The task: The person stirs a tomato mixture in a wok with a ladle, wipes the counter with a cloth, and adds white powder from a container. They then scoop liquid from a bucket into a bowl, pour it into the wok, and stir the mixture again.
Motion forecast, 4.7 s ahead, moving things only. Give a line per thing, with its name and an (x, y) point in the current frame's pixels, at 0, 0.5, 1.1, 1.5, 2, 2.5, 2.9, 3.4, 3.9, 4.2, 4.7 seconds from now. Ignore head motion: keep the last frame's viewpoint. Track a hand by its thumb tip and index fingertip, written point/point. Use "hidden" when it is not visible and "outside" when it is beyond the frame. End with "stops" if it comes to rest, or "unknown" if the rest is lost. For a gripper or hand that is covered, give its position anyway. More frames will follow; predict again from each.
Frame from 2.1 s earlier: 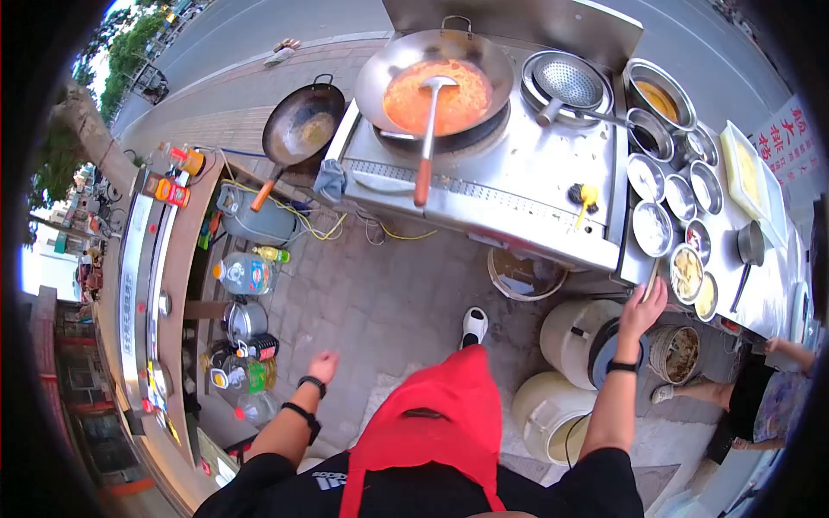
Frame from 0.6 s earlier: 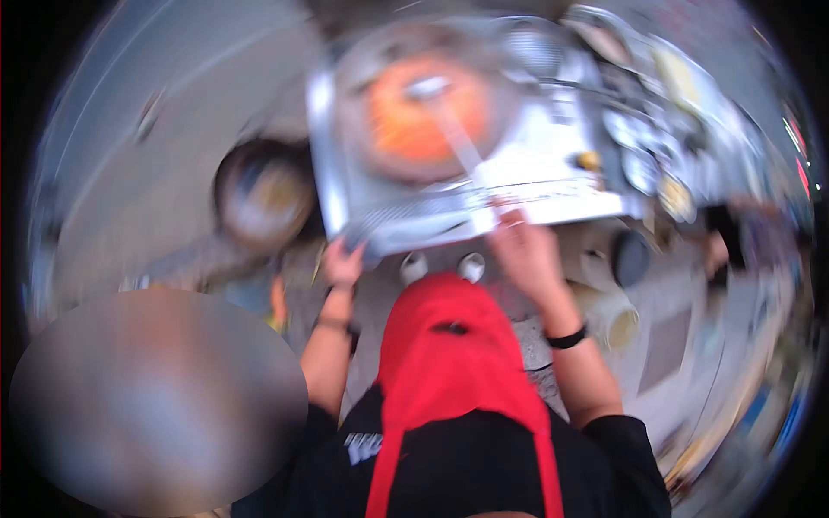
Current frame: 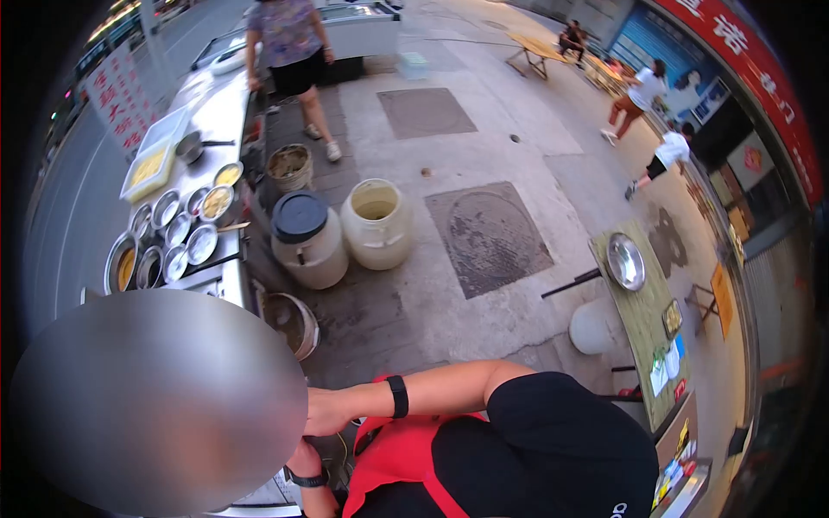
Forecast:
steel ladle with wooden handle: (207, 435) (207, 435) (207, 435) (207, 435) (207, 435) (207, 435) (207, 435) (207, 435) (207, 435) (200, 439) (181, 432)
gray cloth: (315, 438) (334, 335) (389, 371) (473, 327) (471, 340) (427, 351) (411, 360) (406, 393) (319, 503) (300, 504) (290, 508)
left hand: (282, 424)/(270, 410) (350, 351)/(364, 326) (404, 363)/(394, 341) (499, 340)/(483, 301) (486, 371)/(490, 369) (433, 343)/(433, 332) (443, 358)/(437, 347) (416, 390)/(414, 379) (308, 507)/(309, 504) (299, 507)/(299, 517) (297, 512)/outside
right hand: (284, 432)/(252, 388) (384, 364)/(374, 335) (434, 344)/(430, 330) (512, 285)/(509, 291) (505, 300)/(492, 293) (468, 358)/(450, 321) (473, 349)/(465, 303) (435, 383)/(415, 373) (269, 423)/(247, 408) (235, 428)/(213, 420) (195, 422)/(191, 417)

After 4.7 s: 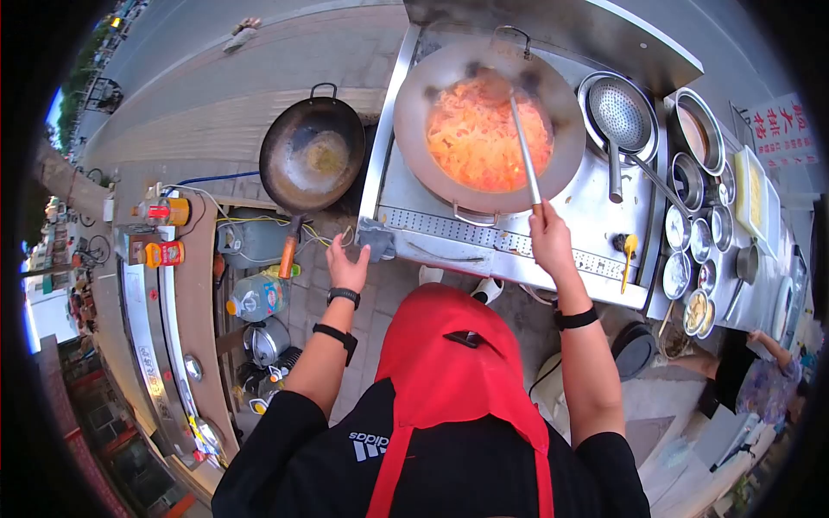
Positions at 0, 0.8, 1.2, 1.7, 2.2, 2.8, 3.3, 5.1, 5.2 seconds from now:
steel ladle with wooden handle: (523, 145) (549, 230) (521, 165) (523, 177) (539, 189) (560, 218) hidden hidden (601, 110)
left hand: (367, 248)/(340, 234) (383, 236)/(364, 222) (383, 225)/(365, 208) (377, 182)/(360, 166) (392, 128)/(376, 108) (413, 145)/(402, 131) (451, 114)/(455, 97) unknown
right hand: (536, 216)/(542, 203) (592, 327)/(596, 297) (551, 244)/(556, 222) (543, 256)/(538, 248) (562, 294)/(571, 269) (554, 305)/(553, 302) (599, 341)/(603, 314) unknown

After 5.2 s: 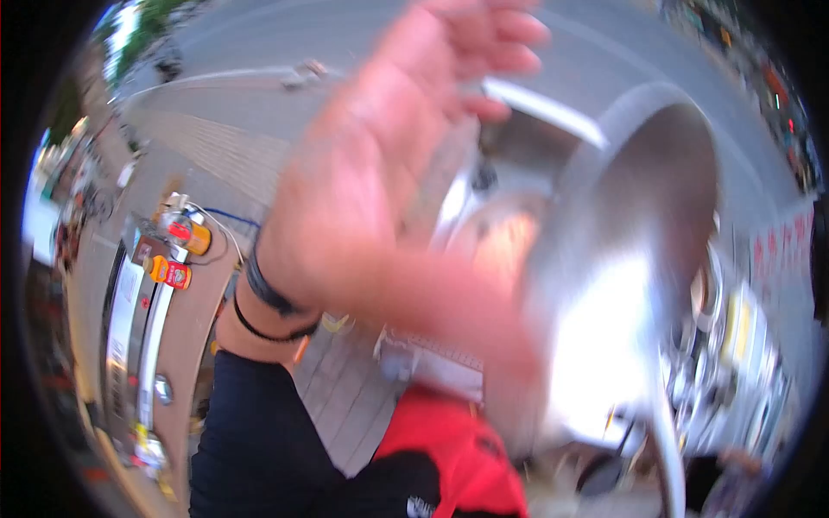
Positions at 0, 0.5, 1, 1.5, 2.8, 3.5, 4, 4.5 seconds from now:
steel ladle with wooden handle: (641, 324) (545, 378) (586, 420) (644, 359) (648, 417) stops
left hand: (494, 50)/(521, 4) (497, 357)/(490, 360) (526, 371)/(518, 373) (616, 412)/(613, 406) (632, 446)/(627, 446) (640, 441)/(636, 442) stops
right hand: outside/(652, 515) (562, 465)/(572, 443) (580, 431)/(590, 412) (649, 440)/(642, 439) (668, 410)/(668, 404) (672, 414)/(671, 408) (670, 414)/(670, 408) (676, 422)/(676, 416)

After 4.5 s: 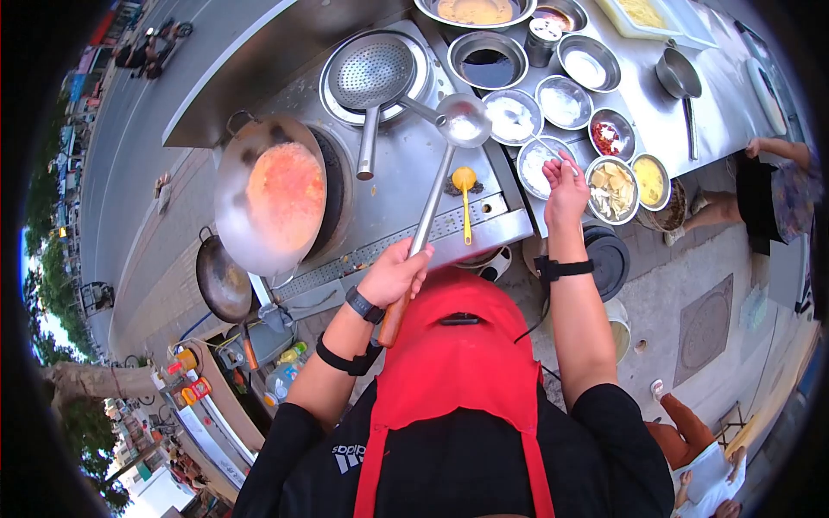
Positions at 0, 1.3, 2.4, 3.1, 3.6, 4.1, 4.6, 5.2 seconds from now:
steel ladle with wooden handle: (431, 205) (474, 209) (465, 228) (230, 286) (268, 268) (238, 282) (214, 329) (250, 313)
small metal spoon: (547, 146) (566, 182) (570, 178) hidden hidden hidden hidden hidden
left hand: (430, 250)/(429, 256) (466, 245)/(469, 251) (447, 271)/(447, 277) (257, 321)/(262, 324) (259, 290)/(267, 293) (256, 303)/(252, 299) (240, 354)/(248, 336) (265, 317)/(262, 305)
right hand: (567, 162)/(561, 153) (589, 218)/(587, 209) (591, 205)/(588, 195) (547, 270)/(539, 267) (443, 397)/(445, 385) (430, 419)/(428, 407) (245, 383)/(253, 379) (294, 384)/(296, 374)

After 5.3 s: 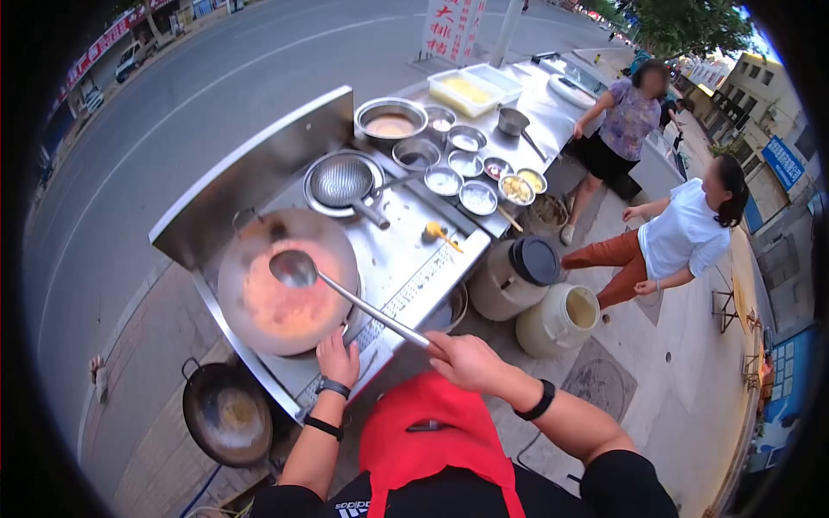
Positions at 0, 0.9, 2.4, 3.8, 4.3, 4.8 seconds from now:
steel ladle with wooden handle: (363, 306) (368, 236) (354, 285) (424, 245) (398, 250) (436, 299)
steel saucepan with long handle: (512, 122) (512, 122) (512, 122) (515, 118) (549, 124) (638, 216)
left hand: (352, 343)/(342, 331) (350, 323)/(343, 327) (378, 291)/(378, 294) (424, 249)/(431, 252) (405, 254)/(412, 260) (445, 299)/(449, 305)
right hand: (438, 360)/(435, 345) (453, 273)/(439, 259) (572, 292)/(577, 306) (523, 124)/(521, 131) (560, 137)/(558, 142) (649, 234)/(647, 235)

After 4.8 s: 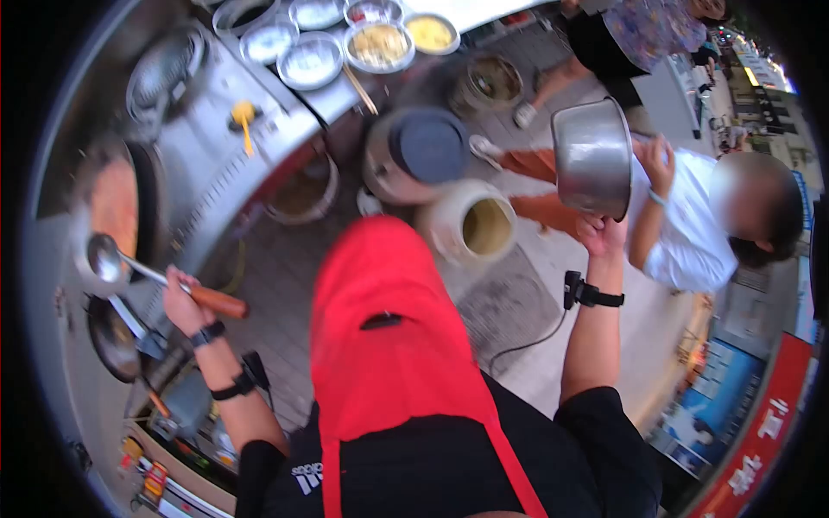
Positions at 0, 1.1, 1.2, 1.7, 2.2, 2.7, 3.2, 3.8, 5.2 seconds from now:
steel ladle with wooden handle: (153, 275) (270, 372) (272, 368) (261, 360) (212, 394) (139, 400) (130, 397) (102, 353) hidden
steel saucepan with long handle: (592, 159) (459, 226) (458, 227) (487, 220) (494, 228) (157, 207) (67, 214) (83, 135) outside
left hand: (170, 268)/(176, 275) (277, 373)/(283, 376) (282, 370)/(289, 373) (269, 357)/(277, 364) (221, 382)/(227, 383) (160, 407)/(163, 406) (152, 409)/(155, 409) (116, 359)/(120, 359) (99, 217)/(106, 224)
right hand: (609, 198)/(602, 200) (469, 226)/(469, 229) (464, 225)/(465, 228) (499, 231)/(494, 232) (515, 241)/(515, 250) (165, 204)/(176, 221) (57, 239)/(61, 230) (92, 134)/(95, 143) (407, 219)/(425, 246)

